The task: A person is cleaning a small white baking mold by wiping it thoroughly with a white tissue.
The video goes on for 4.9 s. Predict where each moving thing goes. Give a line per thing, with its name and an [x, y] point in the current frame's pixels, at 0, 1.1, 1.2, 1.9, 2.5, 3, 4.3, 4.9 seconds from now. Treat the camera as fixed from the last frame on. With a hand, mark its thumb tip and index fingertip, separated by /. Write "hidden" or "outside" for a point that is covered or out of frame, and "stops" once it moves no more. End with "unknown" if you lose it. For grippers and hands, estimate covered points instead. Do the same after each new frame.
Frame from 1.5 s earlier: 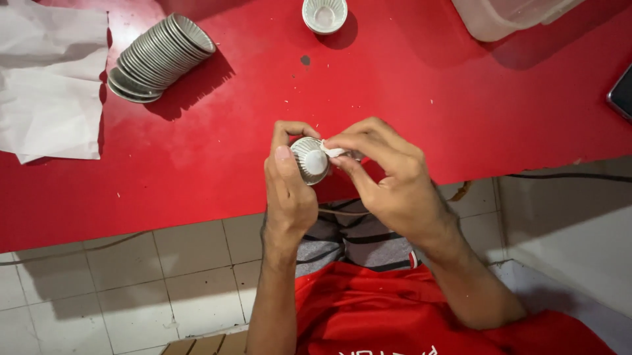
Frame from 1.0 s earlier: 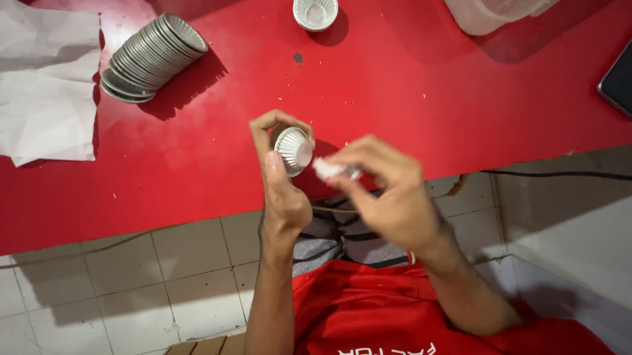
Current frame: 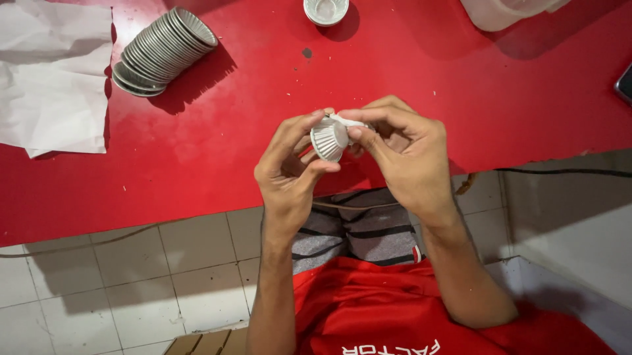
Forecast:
small fluted white baking mold: [329, 139] [331, 135] [332, 135] [339, 131] [341, 137] [338, 133] [324, 133] [332, 132]
crumpled white tissue wad: [348, 122] [356, 143] [354, 155] [346, 141] [349, 132] [385, 139] [342, 147] [357, 128]
left hand: [339, 164]/[318, 119] [343, 158]/[320, 120] [344, 155]/[321, 118] [349, 154]/[328, 110] [353, 160]/[330, 113] [350, 154]/[323, 111] [337, 154]/[307, 116] [333, 155]/[320, 101]
right hand: [349, 129]/[342, 113] [352, 149]/[350, 135] [351, 164]/[347, 151] [345, 148]/[337, 138] [348, 142]/[341, 125] [375, 149]/[374, 131] [344, 152]/[340, 145] [355, 136]/[350, 119]

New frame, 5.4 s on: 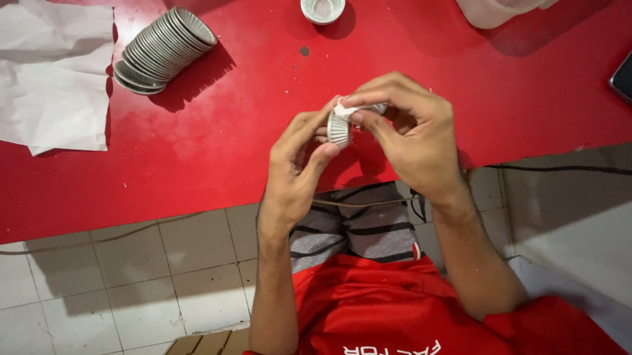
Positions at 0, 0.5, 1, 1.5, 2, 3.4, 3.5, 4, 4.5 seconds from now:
small fluted white baking mold: [339, 128] [333, 132] [331, 130] [320, 123] [316, 129] [318, 116] [319, 116] [313, 111] [316, 117]
crumpled white tissue wad: [350, 109] [344, 110] [349, 118] [344, 139] [331, 144] [348, 139] [357, 124] [335, 129] [345, 125]
left hand: [336, 142]/[333, 102] [330, 148]/[327, 104] [337, 149]/[317, 104] [333, 142]/[302, 109] [325, 149]/[297, 118] [331, 134]/[300, 92] [331, 134]/[302, 92] [318, 127]/[296, 90] [325, 133]/[299, 92]
right hand: [349, 115]/[345, 102] [346, 109]/[341, 104] [347, 121]/[343, 109] [347, 145]/[346, 133] [333, 147]/[328, 135] [345, 141]/[345, 124] [352, 130]/[352, 112] [332, 136]/[330, 127] [336, 129]/[338, 115]

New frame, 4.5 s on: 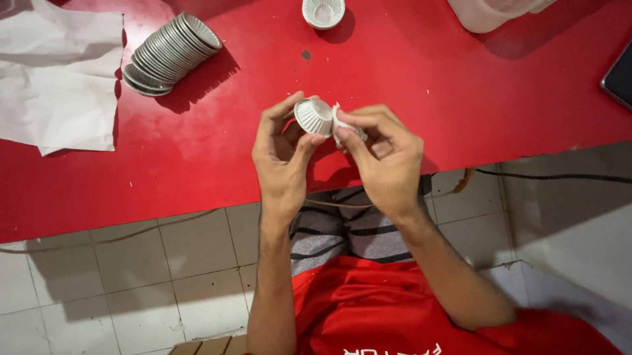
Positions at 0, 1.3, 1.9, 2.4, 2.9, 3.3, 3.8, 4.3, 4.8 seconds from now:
small fluted white baking mold: [314, 116] [314, 131] [341, 129] [331, 123] [323, 118] [324, 119] [330, 123] [323, 124] [322, 127]
crumpled white tissue wad: [343, 124] [346, 143] [365, 120] [361, 119] [352, 131] [350, 136] [355, 122] [352, 135] [353, 135]
left hand: [323, 132]/[298, 93] [298, 145]/[310, 95] [342, 150]/[330, 108] [334, 143]/[317, 103] [327, 139]/[309, 100] [327, 137]/[309, 99] [332, 140]/[314, 102] [327, 143]/[308, 104] [324, 147]/[307, 106]
right hand: [333, 128]/[336, 114] [349, 147]/[345, 127] [358, 130]/[350, 112] [352, 132]/[347, 114] [346, 139]/[343, 122] [343, 145]/[345, 130] [347, 135]/[346, 117] [344, 145]/[345, 129] [345, 147]/[343, 127]

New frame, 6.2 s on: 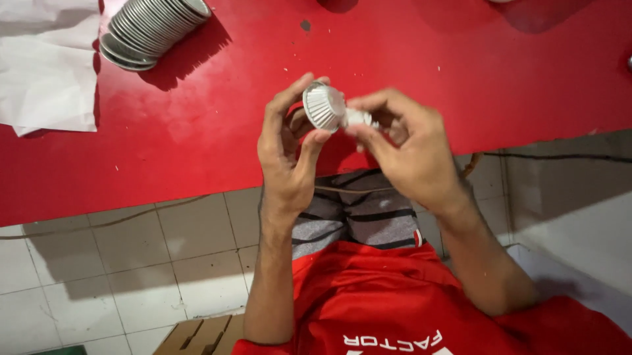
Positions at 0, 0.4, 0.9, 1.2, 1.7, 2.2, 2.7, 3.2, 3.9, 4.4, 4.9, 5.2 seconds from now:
crumpled white tissue wad: [358, 118] [357, 112] [356, 118] [355, 120] [355, 112] [352, 119] [351, 110] [351, 111] [355, 106] [351, 120] [359, 108] [355, 115]
left hand: [325, 127]/[307, 80] [322, 126]/[307, 79] [324, 127]/[305, 80] [322, 126]/[304, 77] [325, 125]/[308, 78] [319, 127]/[302, 77] [320, 125]/[301, 77] [317, 125]/[299, 79] [321, 124]/[301, 79] [320, 126]/[298, 79] [331, 129]/[304, 89] [331, 130]/[301, 92]

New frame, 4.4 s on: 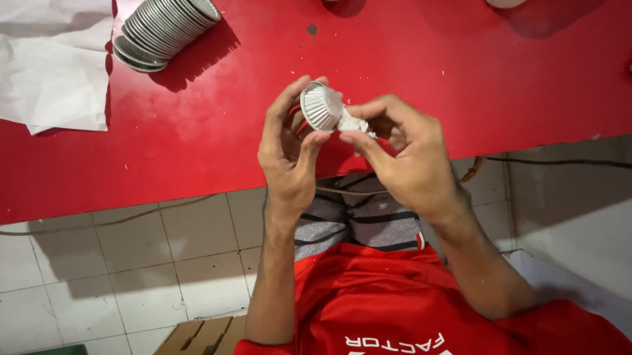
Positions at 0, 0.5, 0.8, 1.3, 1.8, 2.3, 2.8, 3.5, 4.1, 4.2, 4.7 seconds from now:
small fluted white baking mold: [321, 106] [329, 109] [326, 109] [329, 113] [320, 118] [306, 117] [304, 119] stops
crumpled white tissue wad: [354, 124] [363, 113] [359, 119] [363, 116] [351, 116] [340, 126] [335, 133] [340, 123] [337, 135] [339, 123] [337, 134]
left hand: [325, 130]/[303, 85] [335, 133]/[309, 94] [335, 133]/[306, 97] [339, 137]/[310, 99] [330, 146]/[305, 107] [314, 141]/[291, 96] [311, 140]/[287, 101] stops
right hand: [342, 137]/[347, 116] [348, 128]/[352, 106] [346, 136]/[349, 110] [350, 128]/[352, 107] [339, 127]/[342, 110] [329, 138]/[331, 119] [325, 145]/[330, 127] [328, 138]/[333, 120] [328, 146]/[333, 127] [328, 137]/[333, 120] [328, 143]/[334, 128]

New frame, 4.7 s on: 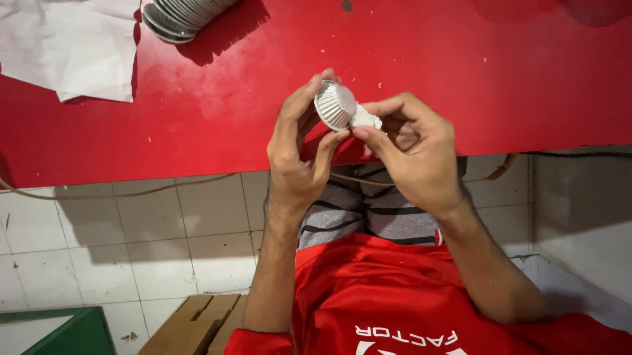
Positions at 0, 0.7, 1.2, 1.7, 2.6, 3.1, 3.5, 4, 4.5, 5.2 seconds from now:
small fluted white baking mold: [335, 106] [346, 160] [361, 255] [364, 306] [368, 320] [374, 315] [376, 321] [397, 290] [383, 134] outside
crumpled white tissue wad: [366, 119] [380, 167] [398, 255] [399, 302] [404, 315] [406, 318] [411, 316] [445, 255] [443, 113] [398, 68]
left hand: [340, 126]/[316, 83] [353, 182]/[328, 138] [369, 278]/[344, 237] [376, 321]/[348, 291] [375, 330]/[352, 312] [374, 327]/[357, 307] [378, 333]/[363, 312] [391, 306]/[385, 253] [396, 157]/[381, 104] [385, 10]/outside
right hand: [356, 129]/[363, 113] [369, 180]/[377, 160] [388, 269]/[397, 241] [388, 313]/[397, 292] [390, 325]/[400, 304] [393, 331]/[402, 310] [398, 319]/[401, 303] [433, 255]/[438, 238] [426, 121]/[422, 99] [402, 58]/[394, 32]

